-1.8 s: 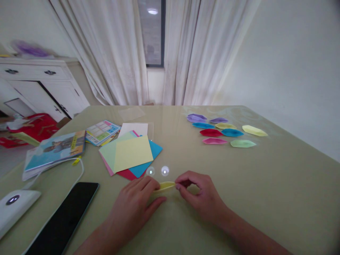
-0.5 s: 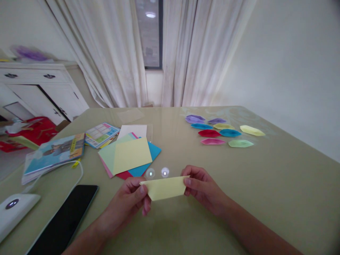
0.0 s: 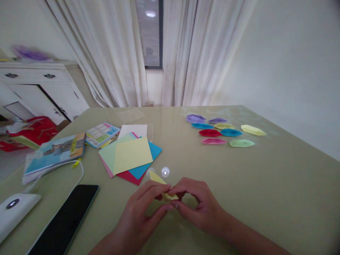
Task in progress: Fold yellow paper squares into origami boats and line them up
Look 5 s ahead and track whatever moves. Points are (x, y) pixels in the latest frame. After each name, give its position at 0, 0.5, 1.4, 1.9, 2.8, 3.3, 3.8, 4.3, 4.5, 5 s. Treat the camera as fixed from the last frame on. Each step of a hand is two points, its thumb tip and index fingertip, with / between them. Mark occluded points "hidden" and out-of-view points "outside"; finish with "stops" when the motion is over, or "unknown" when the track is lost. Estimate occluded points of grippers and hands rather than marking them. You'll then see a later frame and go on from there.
yellow origami boat: (160, 182) (163, 187) (163, 187) (162, 187) (166, 190) (164, 191) (164, 203) (158, 230) (161, 220) (161, 230)
left hand: (167, 203)/(170, 189) (168, 206)/(171, 204) (166, 204)/(171, 204) (165, 206)/(170, 207) (169, 208)/(170, 209) (168, 209)/(170, 208) (163, 198)/(168, 195) (171, 206)/(168, 210) (170, 202)/(171, 205) (170, 205)/(176, 199)
right hand: (174, 203)/(169, 196) (174, 204)/(169, 200) (174, 208)/(168, 204) (174, 207)/(168, 203) (174, 211)/(172, 209) (175, 211)/(172, 207) (180, 201)/(175, 200) (177, 203)/(173, 200) (172, 213)/(179, 205) (173, 206)/(174, 203)

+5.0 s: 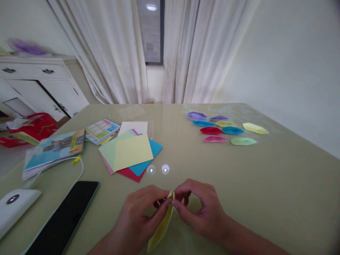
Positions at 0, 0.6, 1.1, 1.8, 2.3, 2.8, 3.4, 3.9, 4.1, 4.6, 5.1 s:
yellow origami boat: (162, 227) (163, 224) (163, 217) (162, 225) (160, 223) (161, 204) (170, 182) (173, 186) (174, 192) (173, 203) (171, 189)
left hand: (171, 202)/(177, 196) (165, 202)/(175, 193) (164, 201)/(173, 188) (166, 205)/(171, 189) (167, 202)/(172, 194) (170, 204)/(175, 184) (165, 199)/(166, 193) (156, 189)/(159, 185) (156, 193)/(158, 193) (151, 190)/(152, 202) (151, 177)/(154, 173)
right hand: (174, 203)/(175, 201) (173, 202)/(172, 200) (173, 202)/(171, 196) (174, 198)/(171, 198) (172, 200)/(171, 199) (173, 194)/(175, 187) (188, 165)/(190, 166) (194, 177)/(189, 177) (195, 184)/(196, 186) (192, 189)/(195, 196) (184, 200)/(184, 183)

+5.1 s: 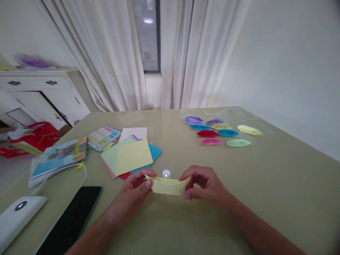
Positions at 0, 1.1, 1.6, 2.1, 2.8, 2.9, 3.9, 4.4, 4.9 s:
yellow origami boat: (168, 186) (179, 171) (258, 132) (256, 137) stops
blue paper square: (155, 154) (155, 154) (155, 154) (155, 154) (155, 154) (154, 152) (156, 149) (174, 174) (180, 194)
yellow paper square: (134, 157) (134, 157) (134, 157) (134, 157) (135, 158) (133, 157) (120, 159) (124, 159) (124, 159)
left hand: (151, 179)/(154, 176) (153, 180)/(159, 170) (159, 183)/(163, 177) (150, 173)/(151, 166) (140, 170)/(139, 164) (138, 169)/(137, 161) (148, 171)/(149, 160) (157, 187)/(162, 188) (165, 196)/(169, 193)
right hand: (182, 199)/(182, 183) (188, 160)/(188, 163) (273, 126)/(270, 126) (264, 133)/(265, 131) (162, 154)/(162, 149) (156, 150)/(158, 145) (167, 152)/(170, 154) (191, 189)/(190, 162) (193, 197)/(190, 194)

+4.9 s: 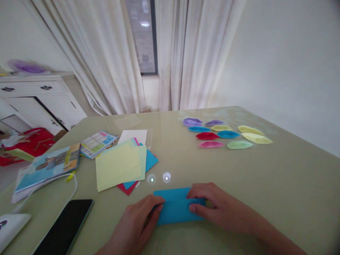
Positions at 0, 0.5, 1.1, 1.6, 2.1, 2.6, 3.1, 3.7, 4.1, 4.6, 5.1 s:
left hand: (161, 208)/(166, 205) (162, 209)/(165, 195) (164, 218)/(168, 206) (164, 224)/(168, 213) (163, 228)/(167, 215) (164, 228)/(166, 214) (162, 227)/(166, 214) (173, 235)/(172, 211) (176, 239)/(175, 212) (175, 242)/(175, 212) (178, 245)/(176, 212)
right hand: (192, 209)/(189, 204) (192, 206)/(187, 199) (188, 197)/(191, 200) (186, 194)/(190, 198) (186, 194)/(190, 199) (186, 194)/(190, 199) (186, 194)/(189, 198) (193, 196)/(200, 203) (194, 196)/(201, 203) (194, 192)/(200, 201) (186, 232)/(178, 216)

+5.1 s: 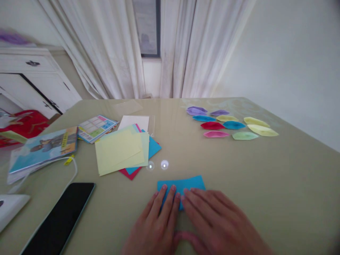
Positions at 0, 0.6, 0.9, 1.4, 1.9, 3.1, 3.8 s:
blue paper square: (181, 189) (179, 195) (176, 196) (164, 209) (174, 221) (170, 219) (168, 215)
left hand: (181, 226)/(179, 197) (149, 236)/(161, 212) (167, 199)/(168, 183) (159, 202)/(165, 189) (177, 196)/(180, 202) (169, 188)/(172, 197) (165, 186)/(166, 194)
right hand: (191, 216)/(183, 201) outside/(202, 211) (200, 219)/(190, 201) (171, 196)/(177, 181) (180, 194)/(187, 198) (186, 188)/(195, 211) (179, 198)/(189, 219)

